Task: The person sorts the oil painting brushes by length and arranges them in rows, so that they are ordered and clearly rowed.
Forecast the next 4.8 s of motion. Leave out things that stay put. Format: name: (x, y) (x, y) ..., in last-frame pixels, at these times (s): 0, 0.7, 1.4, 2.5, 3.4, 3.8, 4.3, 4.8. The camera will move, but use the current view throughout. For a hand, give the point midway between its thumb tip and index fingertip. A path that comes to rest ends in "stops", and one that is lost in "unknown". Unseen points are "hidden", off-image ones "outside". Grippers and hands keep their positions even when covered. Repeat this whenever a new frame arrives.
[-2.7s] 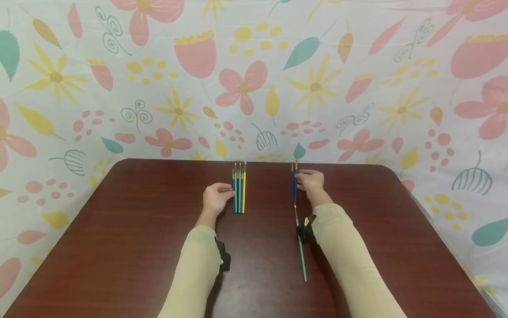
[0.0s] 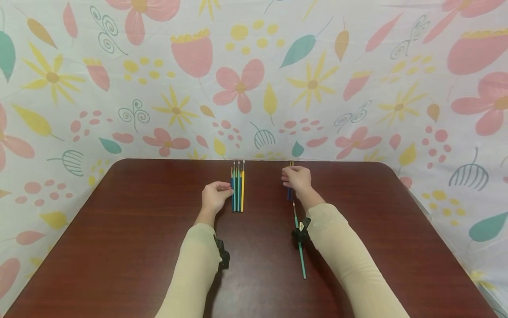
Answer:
right hand: (293, 167) (280, 170) (268, 173) (258, 176) (252, 179) (250, 181) (254, 180) (257, 177)

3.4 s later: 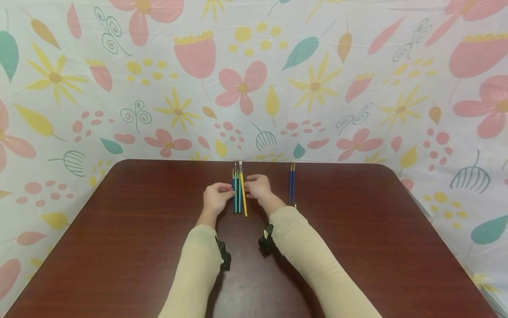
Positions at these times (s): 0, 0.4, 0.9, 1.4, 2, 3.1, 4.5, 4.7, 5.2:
long yellow paintbrush: (243, 189) (243, 189) (247, 190) (252, 189) (258, 189) (271, 195) (298, 207) (302, 210) (308, 217)
right hand: (254, 180) (251, 182) (255, 181) (259, 179) (264, 180) (278, 183) (304, 189) (306, 190) (310, 194)

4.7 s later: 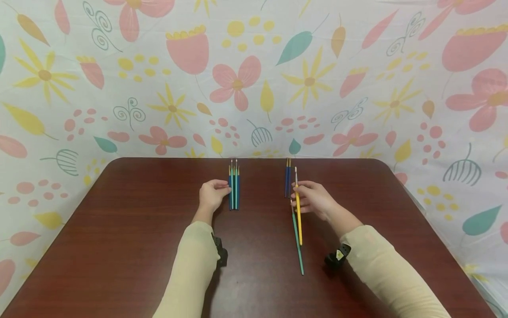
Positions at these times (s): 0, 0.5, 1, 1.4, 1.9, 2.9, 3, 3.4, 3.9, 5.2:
long yellow paintbrush: (298, 206) (304, 213) (307, 221) (305, 227) (306, 229) (306, 235) (305, 234) (303, 234) stops
right hand: (302, 186) (306, 190) (309, 197) (310, 202) (310, 203) (307, 206) (307, 206) (306, 207) (305, 207) (309, 197)

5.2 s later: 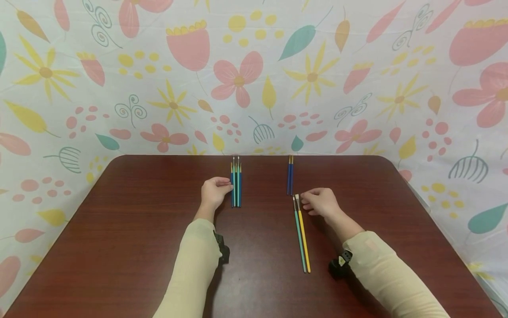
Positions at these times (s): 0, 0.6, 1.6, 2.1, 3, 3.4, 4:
right hand: (311, 195) (306, 187) (280, 176) (270, 175) (260, 175) (257, 174) (255, 174)

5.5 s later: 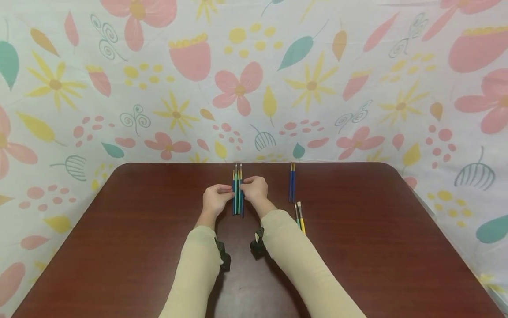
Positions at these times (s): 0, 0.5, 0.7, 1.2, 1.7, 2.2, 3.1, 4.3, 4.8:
short blue paintbrush: (242, 193) (245, 192) (247, 192) (252, 191) (255, 189) (261, 188) (277, 186) (295, 181) (294, 181)
right hand: (251, 183) (254, 183) (256, 182) (260, 180) (264, 180) (270, 179) (289, 175) (309, 172) (308, 172)

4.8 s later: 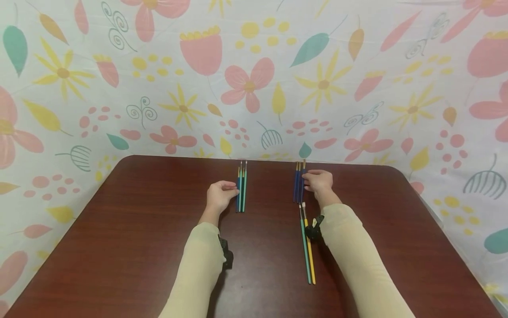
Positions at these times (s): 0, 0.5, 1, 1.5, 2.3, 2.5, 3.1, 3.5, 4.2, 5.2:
right hand: (314, 172) (312, 173) (312, 173) (312, 172) (311, 170) (308, 169) (297, 170) (290, 173) (277, 176) (261, 178)

